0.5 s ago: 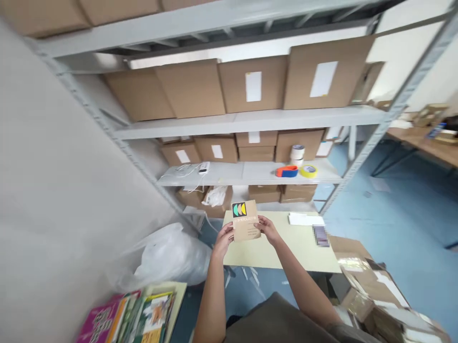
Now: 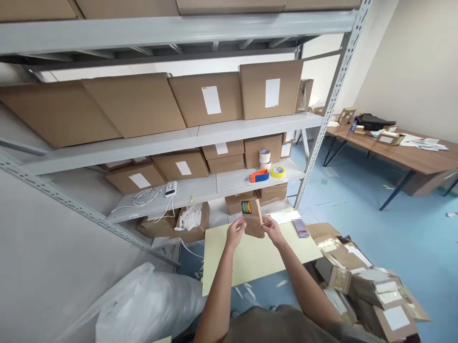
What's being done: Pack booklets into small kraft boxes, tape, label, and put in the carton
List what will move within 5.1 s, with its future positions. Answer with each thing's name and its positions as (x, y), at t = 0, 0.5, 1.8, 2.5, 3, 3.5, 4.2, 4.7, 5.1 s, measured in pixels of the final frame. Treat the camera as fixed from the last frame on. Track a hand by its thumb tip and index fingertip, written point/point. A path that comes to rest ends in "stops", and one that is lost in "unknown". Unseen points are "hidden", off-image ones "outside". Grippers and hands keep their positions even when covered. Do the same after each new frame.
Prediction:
small kraft box with colorful sticker: (253, 217) (230, 216) (243, 224) (247, 239) (218, 244) (211, 241) stops
orange and blue tape dispenser: (259, 175) (259, 175) (259, 175) (259, 175) (259, 175) (259, 175) (259, 175) (256, 174) (255, 194)
left hand: (247, 225)/(243, 218) (216, 225)/(219, 213) (234, 228)/(231, 219) unknown
right hand: (258, 226)/(256, 216) (235, 218)/(235, 212) (247, 224)/(248, 221) (250, 237)/(251, 239) (219, 243)/(220, 244) (230, 223)/(233, 220) (267, 184)/(265, 176) (260, 178)/(257, 176) (257, 199)/(255, 197)

